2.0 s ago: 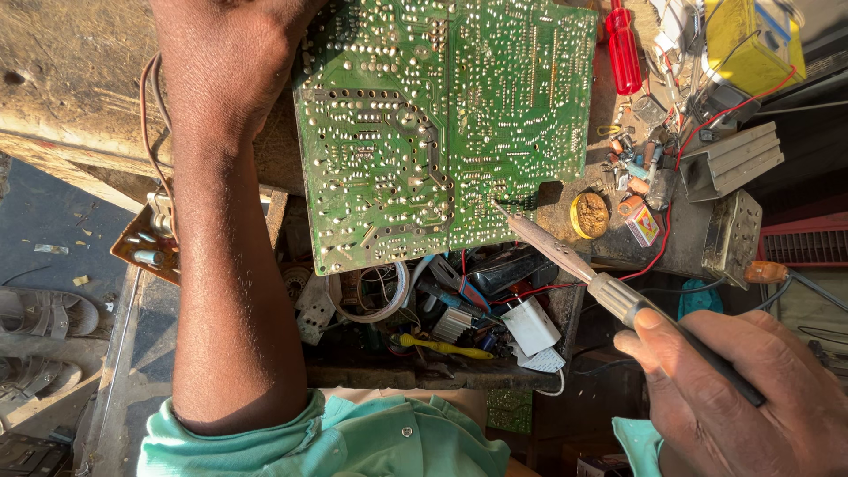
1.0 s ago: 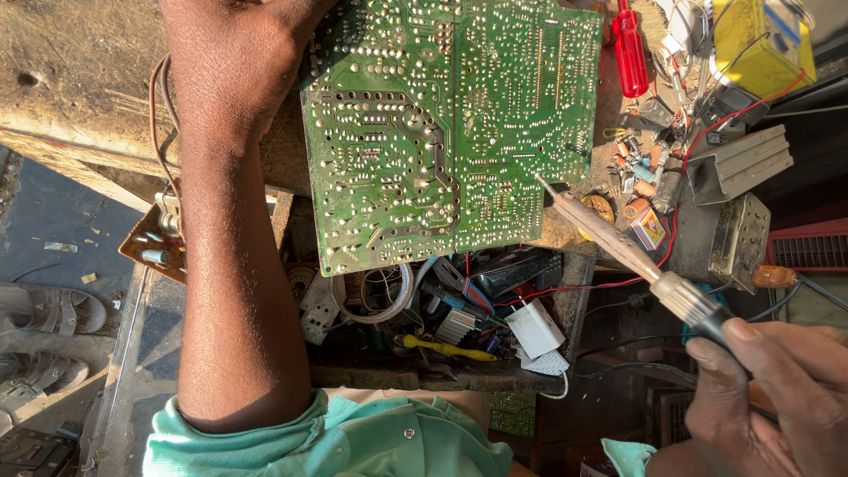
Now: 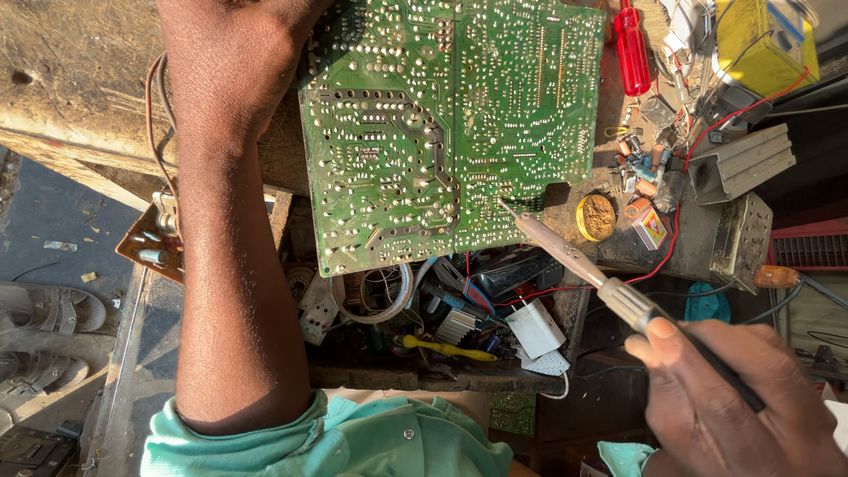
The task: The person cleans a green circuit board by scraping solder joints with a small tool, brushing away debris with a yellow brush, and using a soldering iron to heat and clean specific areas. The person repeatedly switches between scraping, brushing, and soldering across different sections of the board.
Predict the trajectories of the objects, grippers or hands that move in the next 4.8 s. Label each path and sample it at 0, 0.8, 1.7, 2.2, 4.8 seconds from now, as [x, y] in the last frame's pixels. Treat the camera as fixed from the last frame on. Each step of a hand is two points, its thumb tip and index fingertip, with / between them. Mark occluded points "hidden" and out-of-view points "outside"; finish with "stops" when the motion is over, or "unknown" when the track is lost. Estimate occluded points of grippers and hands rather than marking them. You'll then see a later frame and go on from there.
soldering iron: [628, 303] [621, 306] [656, 300] [636, 299] [640, 297]
right hand: [654, 352]/[648, 325] [642, 366]/[640, 337] [665, 341]/[686, 315] [652, 345]/[667, 319] [648, 330]/[670, 318]

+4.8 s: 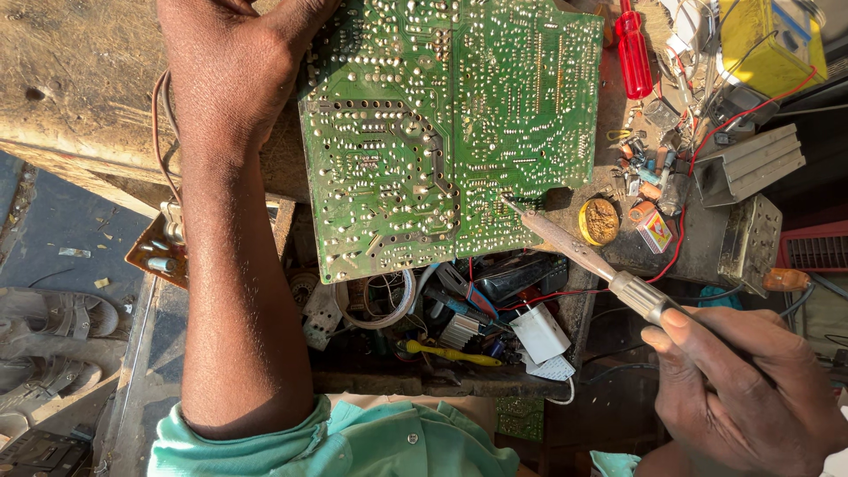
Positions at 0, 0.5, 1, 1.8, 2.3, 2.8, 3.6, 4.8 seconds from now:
soldering iron: [641, 297] [633, 297] [626, 298] [668, 298] [644, 301] [631, 303] [638, 303] [638, 307]
right hand: [650, 331]/[670, 318] [655, 337]/[657, 323] [638, 339]/[654, 320] [663, 327]/[697, 305] [652, 329]/[679, 316] [642, 339]/[654, 326] [646, 336]/[668, 322] [648, 330]/[669, 318]

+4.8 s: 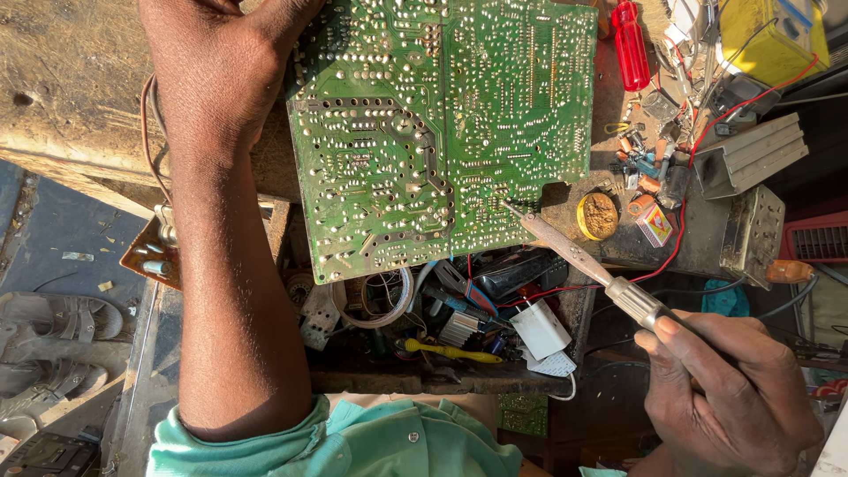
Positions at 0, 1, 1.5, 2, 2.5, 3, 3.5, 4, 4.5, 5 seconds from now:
green circuit board: [443, 127] [440, 126] [438, 126] [437, 127] [440, 127] [439, 135] [394, 124] [430, 132] [428, 127] [431, 125]
soldering iron: [636, 302] [630, 306] [634, 304] [634, 308] [629, 307] [632, 316] [623, 309] [617, 313] [617, 306] [626, 309]
left hand: outside outside outside outside outside/[250, 5] [278, 8]/[248, 23] [271, 44]/[235, 22] outside outside outside
right hand: [646, 325]/[667, 312] [637, 335]/[659, 323] [641, 329]/[667, 317] [646, 332]/[667, 323] [637, 336]/[659, 327] [649, 335]/[662, 335] [634, 328]/[651, 337] [625, 328]/[651, 335] [620, 327]/[646, 325] [629, 331]/[659, 329]

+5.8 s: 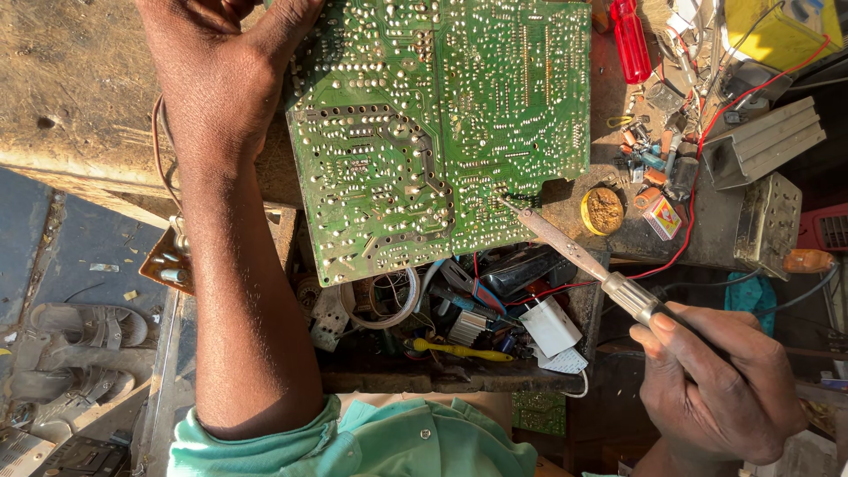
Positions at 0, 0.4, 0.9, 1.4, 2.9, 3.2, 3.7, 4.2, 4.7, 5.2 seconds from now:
soldering iron: [632, 297] [625, 299] [619, 303] [627, 299] [626, 295] [656, 281] [660, 260] [661, 249] [662, 236] [660, 228]
right hand: [636, 325]/[663, 317] [630, 326]/[651, 318] [621, 325]/[641, 323] [636, 328]/[660, 319] [637, 327]/[663, 312] [682, 310]/[708, 300] [706, 272]/[700, 273] [705, 257]/[719, 251] [706, 265]/[728, 240] [701, 253]/[711, 226]

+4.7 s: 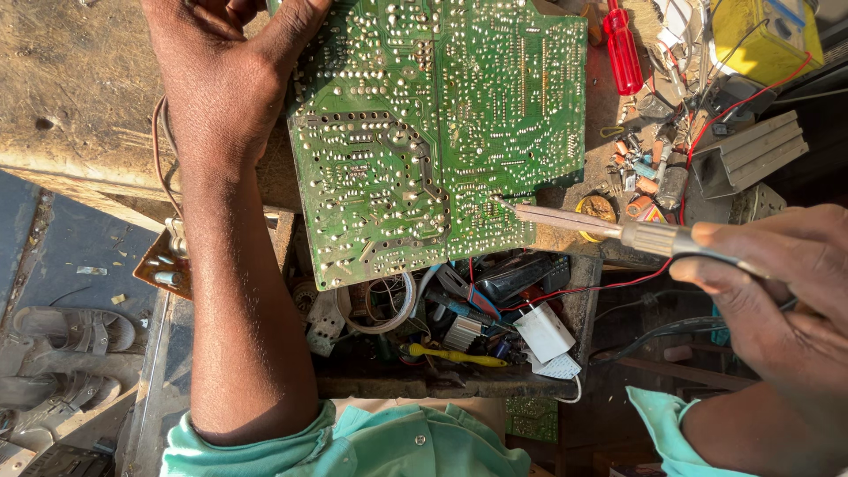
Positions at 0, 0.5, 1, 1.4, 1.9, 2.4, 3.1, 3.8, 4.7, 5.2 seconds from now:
green circuit board: [437, 134] [435, 137] [433, 133] [433, 132] [435, 133] [435, 135] [437, 130] [390, 99] hidden hidden
soldering iron: [655, 238] [652, 230] [644, 252] [643, 267] [690, 243] [659, 247] [661, 242] [810, 309] [696, 222] [696, 222]
left hand: outside outside [297, 9]/outside [297, 10]/outside [303, 6]/outside [302, 6]/outside outside [286, 25]/outside unknown
right hand: [697, 267]/[718, 242] [692, 255]/[702, 228] [678, 293]/[701, 257] [663, 296]/[699, 273] [741, 257]/[751, 253] [705, 244]/[702, 246] [688, 249]/[726, 240] [826, 331]/[831, 326] [626, 332]/[633, 323] [507, 327]/[515, 302]

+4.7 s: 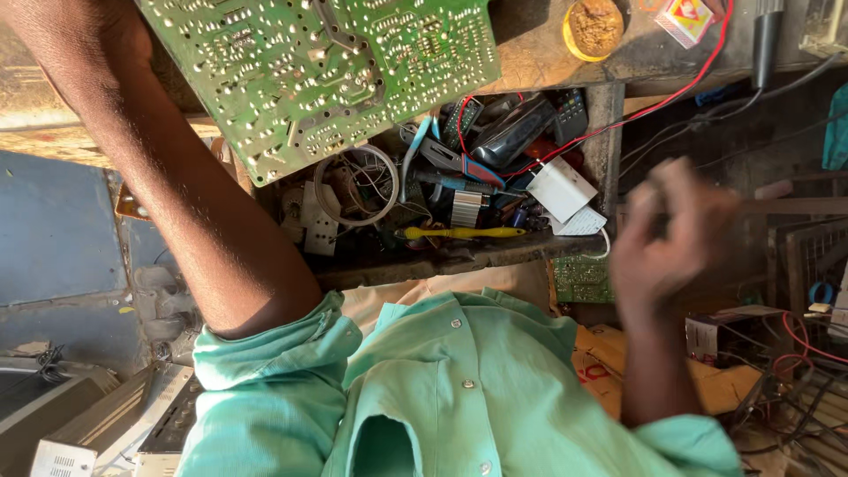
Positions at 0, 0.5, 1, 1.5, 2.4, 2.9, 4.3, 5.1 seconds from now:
yellow toothbrush: [462, 233] [462, 233] [443, 227] [484, 200] [503, 66] [483, 98] [443, 207] [449, 204]
right hand: [651, 192]/[659, 178] [504, 213]/[506, 183] [464, 238]/[461, 223] [484, 230]/[480, 205] [501, 150]/[488, 127] [493, 148]/[480, 114] [471, 226]/[465, 201] [470, 224]/[467, 205]

